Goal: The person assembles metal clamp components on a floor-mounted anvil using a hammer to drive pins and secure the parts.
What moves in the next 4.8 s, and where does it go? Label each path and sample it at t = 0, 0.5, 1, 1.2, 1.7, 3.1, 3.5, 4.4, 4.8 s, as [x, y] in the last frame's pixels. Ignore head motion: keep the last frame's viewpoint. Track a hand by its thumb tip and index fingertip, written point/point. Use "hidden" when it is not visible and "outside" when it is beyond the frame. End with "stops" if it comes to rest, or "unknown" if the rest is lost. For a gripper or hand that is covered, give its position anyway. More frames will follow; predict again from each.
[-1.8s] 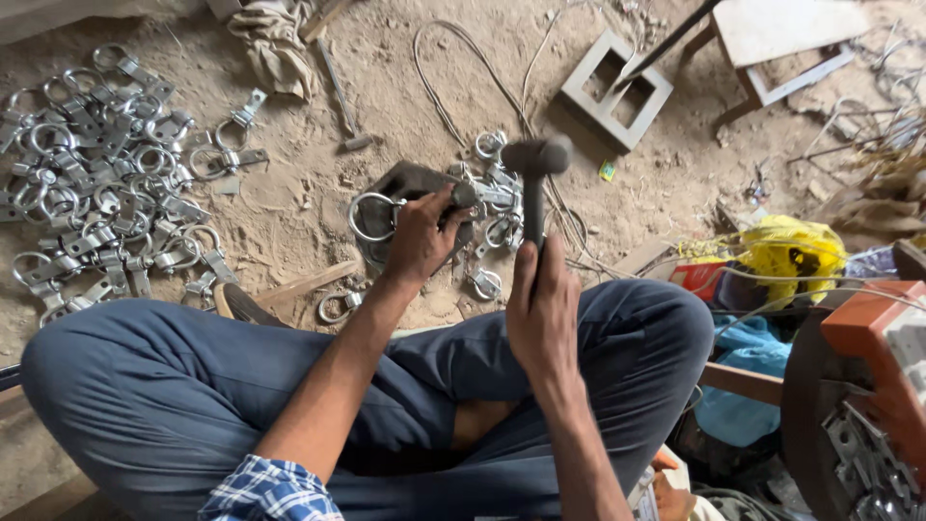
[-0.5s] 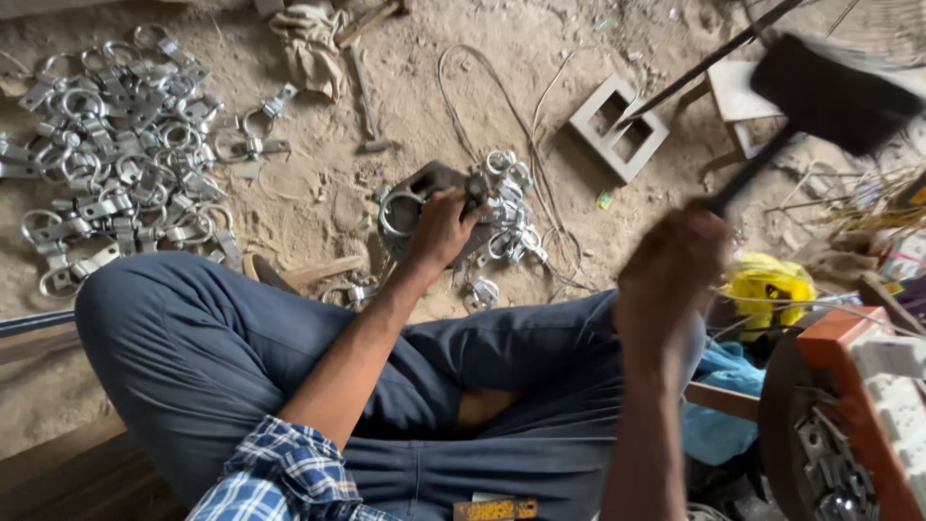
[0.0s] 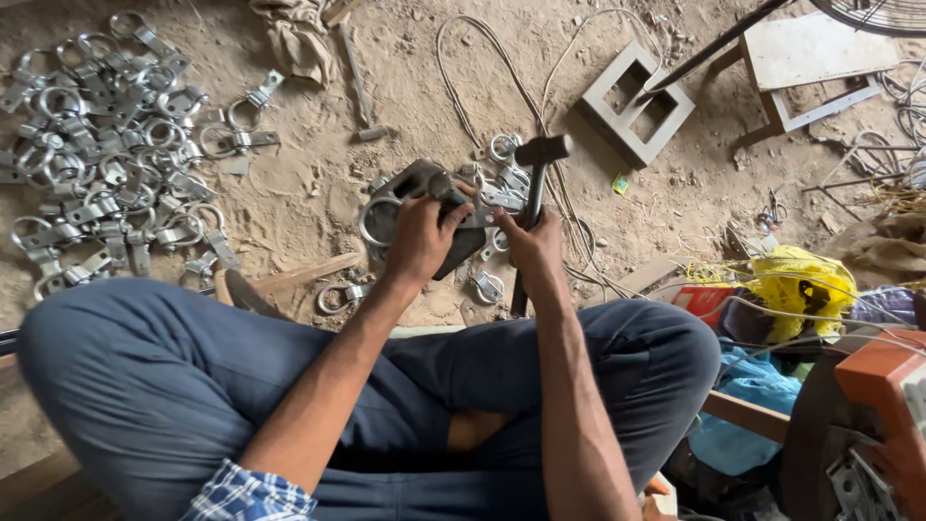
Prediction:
steel-handled hammer: [535, 195] [535, 188] [541, 186] [586, 166] [894, 244] [606, 248] [607, 238] [605, 234] [601, 231]
steel punch: [449, 194] [459, 196] [482, 198] [484, 201] [487, 208] [425, 141] [500, 220] [457, 194] [311, 187]
metal ring clamp with strap: [412, 220] [419, 217] [425, 215] [419, 217] [417, 221] [410, 228] [442, 208] [446, 226] [433, 232]
left hand: [473, 206]/[472, 195] [483, 206]/[482, 197] [492, 210]/[489, 196] [487, 214]/[484, 195] [486, 216]/[482, 194] [399, 156]/[407, 153] [492, 178]/[491, 180] [433, 183]/[425, 204] [310, 197]/[335, 212]
right hand: [497, 215]/[514, 226] [500, 210]/[517, 222] [515, 199]/[516, 217] [566, 213]/[553, 225] [614, 303]/[615, 305] [578, 239]/[584, 254] [576, 233]/[587, 253] [580, 226]/[586, 250] [582, 223]/[586, 251]

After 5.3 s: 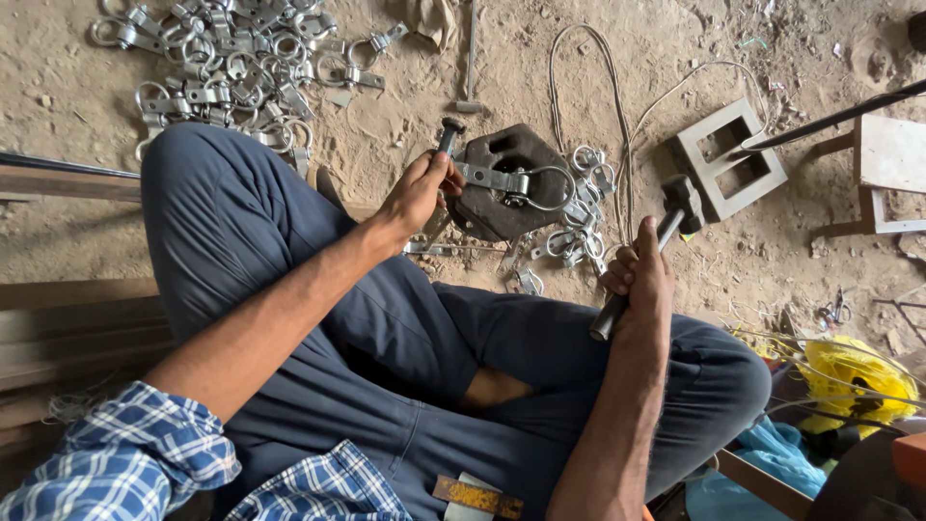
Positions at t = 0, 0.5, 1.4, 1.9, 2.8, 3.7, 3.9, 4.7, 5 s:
steel-handled hammer: [664, 233] [666, 233] [673, 232] [672, 225] [568, 189] [540, 209] [558, 225] [577, 241] [575, 239]
steel punch: [444, 145] [442, 146] [441, 146] [459, 146] [482, 158] [495, 162] [461, 159] [429, 140] [437, 142]
left hand: [438, 155]/[453, 179] [438, 158]/[447, 181] [464, 165]/[459, 155] [477, 168]/[472, 159] [482, 175]/[477, 164] [473, 186]/[474, 168] [461, 173]/[463, 167] [450, 155]/[448, 149] [459, 158]/[454, 151]
right hand: [649, 221]/[641, 251] [651, 221]/[643, 247] [658, 221]/[647, 242] [660, 217]/[647, 246] [538, 242]/[545, 254] [509, 263]/[531, 257] [560, 258]/[539, 273] [579, 259]/[552, 266] [579, 258]/[552, 263]

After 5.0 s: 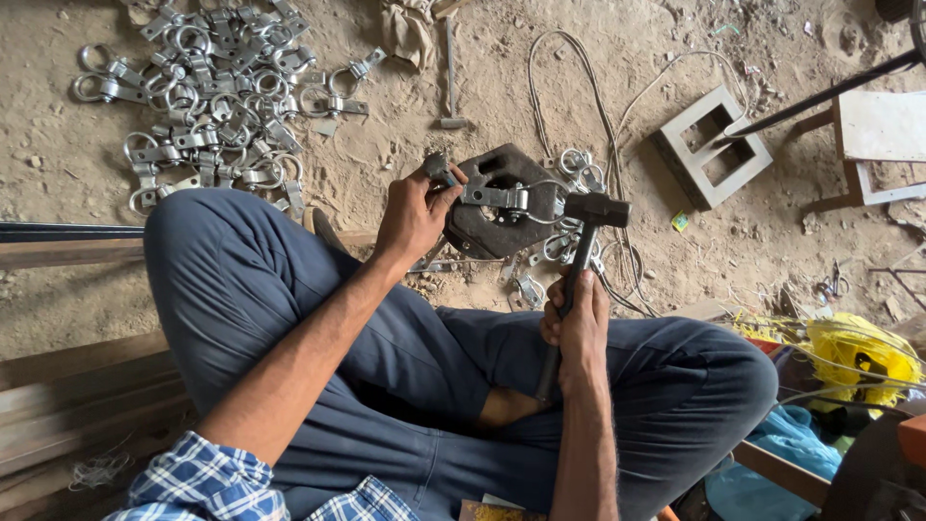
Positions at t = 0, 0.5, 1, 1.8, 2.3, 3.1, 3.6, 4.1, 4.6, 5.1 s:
steel-handled hammer: [582, 253] [577, 245] [503, 226] [502, 231] [502, 214] [536, 246] [518, 241] [527, 240] [531, 234] [498, 230]
steel punch: [441, 172] [454, 176] [459, 177] [460, 181] [459, 188] [460, 176] [430, 158] [441, 165] [459, 177] [462, 181]
right hand: [588, 271]/[562, 277] [575, 267]/[556, 275] [499, 266]/[513, 266] [498, 260]/[507, 269] [498, 245]/[511, 254] [535, 278]/[527, 293] [513, 265]/[509, 283] [523, 260]/[509, 280] [523, 258]/[515, 281] [490, 262]/[506, 269]

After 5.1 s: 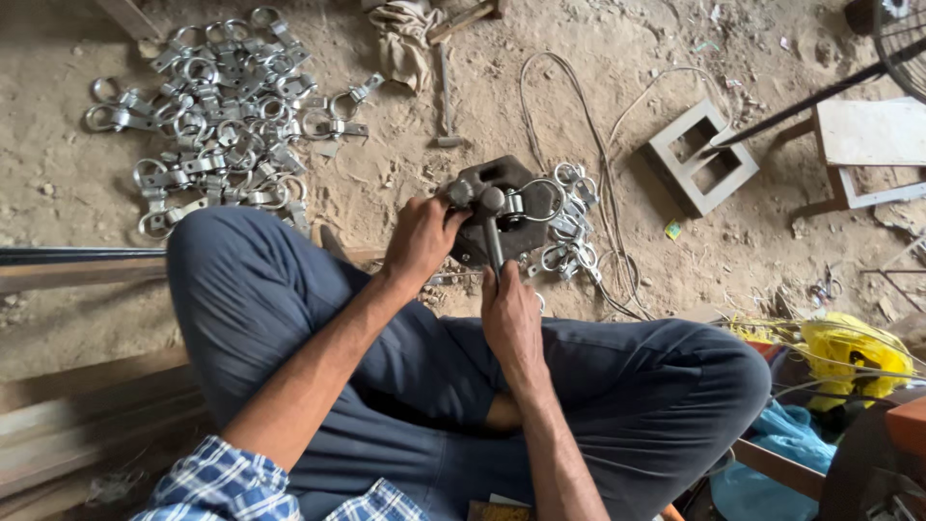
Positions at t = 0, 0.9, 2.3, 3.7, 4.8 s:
steel-handled hammer: [493, 242] [511, 229] [542, 282] [548, 276] [555, 273]
right hand: [486, 273]/[502, 280] [502, 274]/[507, 272] [532, 309]/[528, 327] [537, 299]/[532, 326] [545, 292]/[535, 317]

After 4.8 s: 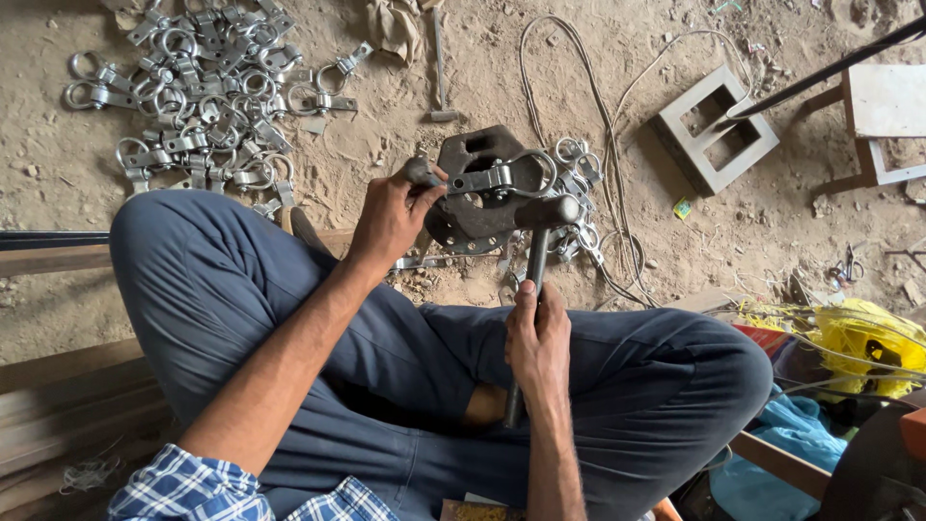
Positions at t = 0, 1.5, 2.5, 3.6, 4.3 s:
steel-handled hammer: [538, 260] [531, 282] [567, 197] stops
steel punch: [422, 175] [420, 205] [404, 154] [371, 148] [411, 185]
metal ring clamp with strap: [491, 178] [467, 206] [476, 190] stops
left hand: [446, 188]/[440, 177] [443, 205]/[436, 193] [393, 143]/[411, 136] [380, 147]/[388, 151] [427, 198]/[422, 183]
right hand: [526, 282]/[517, 308] [534, 306]/[521, 332] [539, 227]/[548, 202] [526, 207]/[540, 209] [526, 207]/[543, 208]

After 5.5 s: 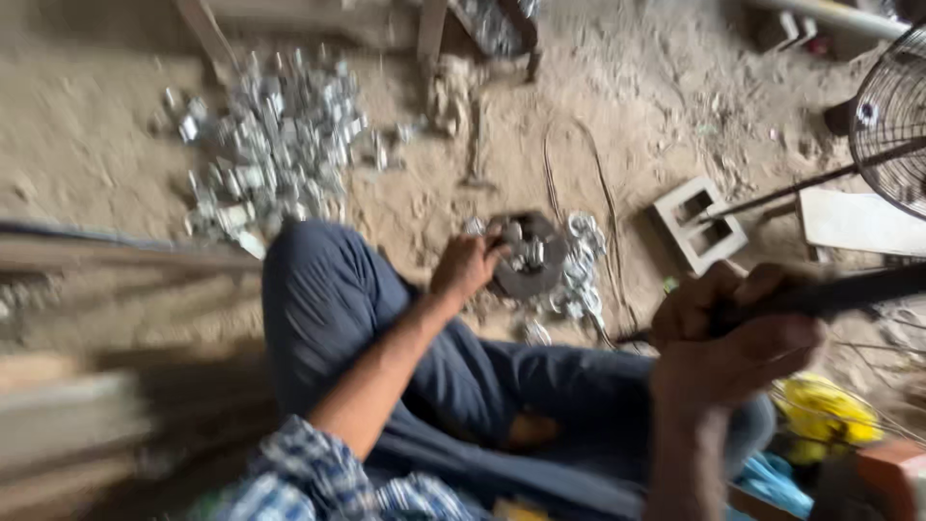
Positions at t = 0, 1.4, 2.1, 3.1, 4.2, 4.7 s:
steel-handled hammer: [854, 292] [595, 241] [609, 249] [608, 248] [605, 248] [582, 260]
steel punch: [506, 236] [450, 202] [457, 214] [467, 215] [506, 224] [503, 221]
metal ring clamp with strap: [530, 252] [508, 232] [522, 241] [529, 237] stops
left hand: [506, 250]/[495, 233] [455, 210]/[460, 219] [468, 218]/[463, 229] [489, 229]/[483, 222] [522, 237]/[518, 226] [510, 233]/[498, 226]
right hand: [704, 285]/[678, 278] [553, 250]/[572, 264] [567, 253]/[584, 261] [567, 252]/[588, 262] [586, 254]/[581, 265] [577, 285]/[572, 292]

